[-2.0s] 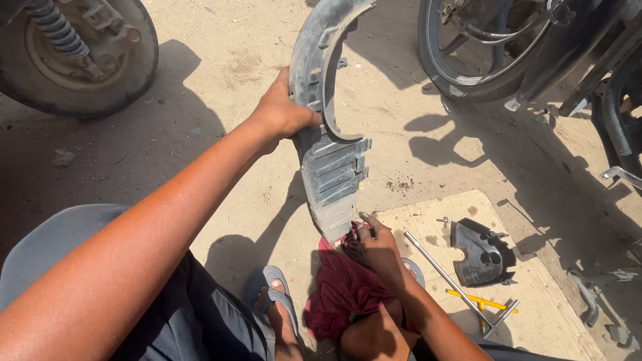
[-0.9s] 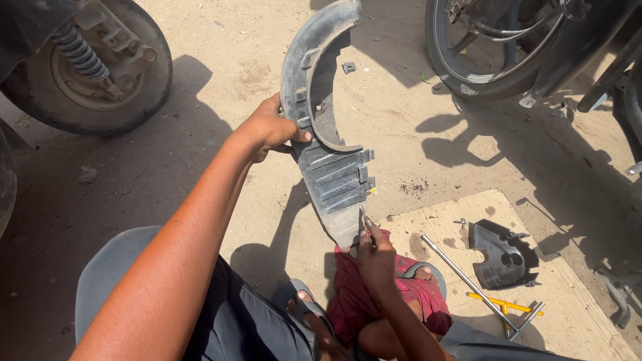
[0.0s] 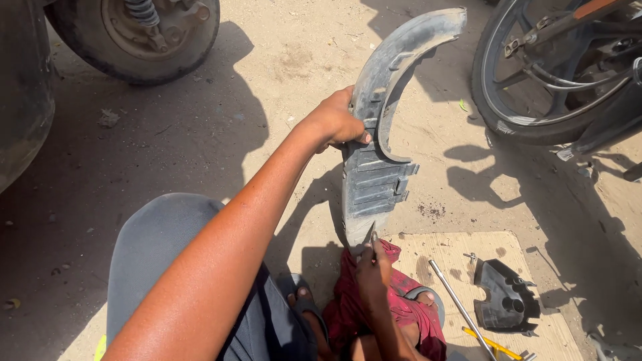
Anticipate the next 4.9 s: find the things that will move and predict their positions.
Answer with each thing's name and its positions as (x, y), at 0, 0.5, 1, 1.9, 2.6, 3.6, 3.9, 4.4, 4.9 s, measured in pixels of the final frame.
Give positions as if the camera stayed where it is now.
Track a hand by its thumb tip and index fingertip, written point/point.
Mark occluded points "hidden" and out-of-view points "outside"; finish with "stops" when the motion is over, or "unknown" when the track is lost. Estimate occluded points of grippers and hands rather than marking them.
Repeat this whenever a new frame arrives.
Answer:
grey curved plastic chain cover: (373, 138) (376, 137) (386, 141) (383, 135) (383, 133) (383, 127) (383, 131) (382, 127) (378, 127)
yellow hacksaw blade piece: (370, 237) (354, 257) (378, 238) (375, 246) (381, 247) (359, 243) (359, 244) (359, 241) (359, 251)
left hand: (367, 139)/(362, 94) (368, 132)/(356, 86) (379, 134)/(367, 88) (375, 132)/(365, 77) (399, 117)/(363, 88) (392, 118)/(368, 105) (394, 120)/(370, 106) (392, 118)/(367, 102) (389, 119)/(363, 103)
right hand: (366, 249)/(362, 244) (360, 262)/(362, 248) (370, 264)/(370, 239) (380, 259)/(382, 243) (379, 255)/(382, 240) (354, 256)/(359, 242) (352, 256)/(358, 244) (349, 247)/(357, 243) (352, 255)/(359, 246)

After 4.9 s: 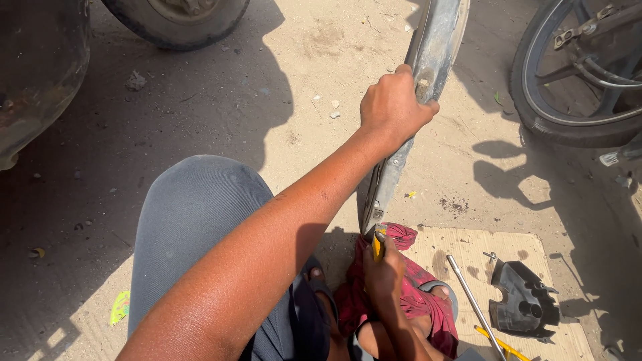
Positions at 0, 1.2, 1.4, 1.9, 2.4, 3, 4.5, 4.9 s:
grey curved plastic chain cover: (417, 115) (417, 117) (419, 115) (420, 120) (424, 125) (429, 125) (420, 124) (417, 151)
yellow hacksaw blade piece: (377, 244) (370, 224) (371, 241) (382, 235) (386, 242) (391, 224) (463, 203) (535, 216)
left hand: (431, 108)/(404, 89) (434, 109)/(408, 89) (432, 108)/(406, 84) (434, 113)/(409, 89) (441, 116)/(418, 91) (447, 116)/(421, 90) (427, 126)/(414, 83) (393, 141)/(427, 112)
right hand: (369, 247)/(377, 239) (361, 234)/(367, 220) (364, 243)/(370, 228) (377, 239)/(379, 227) (380, 247)/(380, 236) (388, 235)/(385, 222) (461, 203)/(472, 178) (557, 221)/(528, 187)

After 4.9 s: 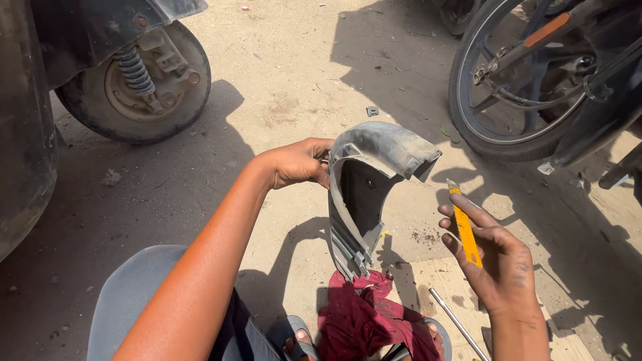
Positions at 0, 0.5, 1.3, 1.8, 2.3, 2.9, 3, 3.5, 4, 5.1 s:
grey curved plastic chain cover: (356, 191) (340, 180) (326, 187) (322, 173) (333, 183) (327, 184) (328, 185) (326, 188) (356, 161) (378, 190)
yellow hacksaw blade piece: (464, 227) (429, 218) (361, 233) (331, 220) (336, 208) (331, 204) (327, 196) (324, 200) (420, 182) (379, 218)
left hand: (333, 188)/(358, 156) (317, 143)/(336, 113) (314, 110)/(324, 129) (302, 106)/(320, 129) (295, 106)/(312, 126) (285, 110)/(304, 130) (283, 111)/(302, 131) (287, 120)/(281, 134) (307, 66)/(321, 82) (332, 98)/(346, 111)
right hand: (479, 227)/(454, 202) (419, 224)/(421, 207) (357, 231)/(362, 211) (324, 213)/(324, 192) (328, 193)/(329, 178) (322, 193)/(314, 168) (320, 185)/(320, 158) (314, 190)/(312, 160) (416, 176)/(416, 145) (378, 227)/(377, 199)

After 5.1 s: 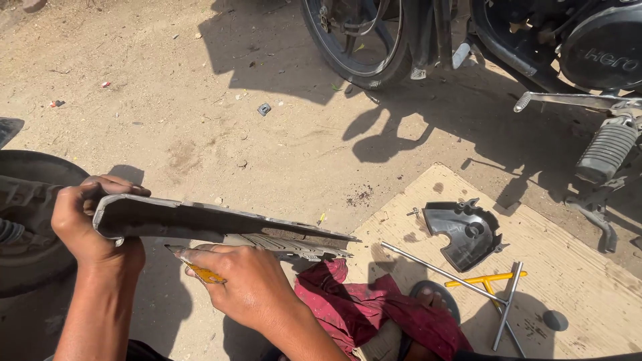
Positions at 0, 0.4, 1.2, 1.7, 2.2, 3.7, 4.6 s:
grey curved plastic chain cover: (221, 226) (226, 231) (214, 231) (203, 230) (202, 230) (216, 232) (212, 233)
yellow hacksaw blade piece: (201, 271) (223, 259) (304, 224) (276, 241) (272, 240) (305, 239) (277, 238)
left hand: (88, 189)/(117, 187) (98, 198)/(129, 201) (90, 199)/(119, 198) (91, 199)/(119, 199) (92, 201)/(117, 205) (99, 198)/(125, 202) (106, 197)/(135, 203)
right hand: (207, 278)/(185, 257) (212, 261)/(209, 246) (312, 218)/(303, 217) (304, 250)/(282, 238) (298, 244)/(276, 240) (335, 248)/(314, 246) (294, 245)/(296, 241)

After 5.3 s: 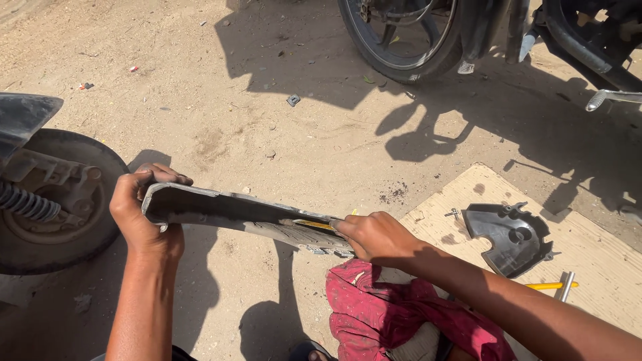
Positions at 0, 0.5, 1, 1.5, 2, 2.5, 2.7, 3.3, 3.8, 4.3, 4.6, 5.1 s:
grey curved plastic chain cover: (251, 215) (266, 209) (267, 205) (266, 210) (267, 209) (267, 209) (270, 206) (262, 209) (258, 213) (255, 211) (261, 216) (249, 215)
yellow hacksaw blade piece: (316, 226) (330, 220) (314, 215) (333, 222) (358, 227) (371, 231) (356, 225) (354, 231) (354, 230) (338, 226) (367, 238) (358, 238)
left hand: (144, 172)/(168, 176) (169, 161)/(194, 166) (180, 156)/(206, 163) (182, 160)/(209, 167) (168, 161)/(194, 166) (158, 164)/(180, 166) (166, 157)/(187, 158) (157, 163)/(179, 164) (156, 167)/(181, 174) (154, 166)/(179, 173) (158, 166)/(180, 172) (137, 176)/(160, 177)
right hand: (352, 236)/(341, 227) (364, 237)/(348, 224) (349, 235)/(322, 212) (361, 241)/(324, 215) (385, 241)/(359, 218) (412, 242)/(378, 226) (403, 244)/(369, 226) (373, 240)/(360, 231) (387, 244)/(361, 233) (370, 243)/(342, 230) (403, 248)/(374, 238) (391, 251)/(363, 239)

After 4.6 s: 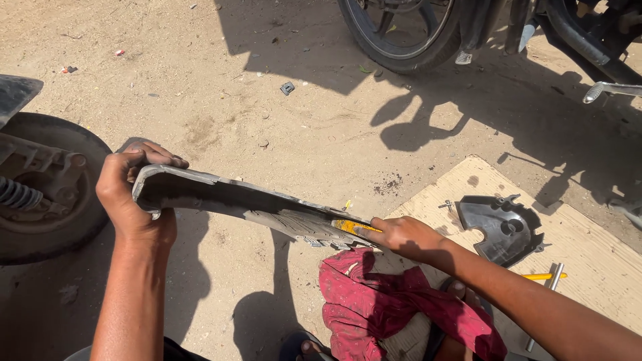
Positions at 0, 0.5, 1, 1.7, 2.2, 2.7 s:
grey curved plastic chain cover: (246, 205) (233, 204) (216, 205) (215, 206) (216, 205) (223, 208)
yellow hacksaw blade piece: (353, 227) (343, 227) (337, 226) (350, 229) (335, 226) (339, 225)
left hand: (131, 151)/(157, 157) (108, 161)/(134, 163) (87, 165)/(103, 173) (87, 166)/(107, 176) (86, 162)/(104, 166) (92, 174)/(107, 173)
right hand: (388, 237)/(360, 227) (376, 240)/(348, 228) (365, 236)/(341, 230) (379, 239)/(363, 234) (364, 233)/(343, 229) (360, 235)/(358, 232)

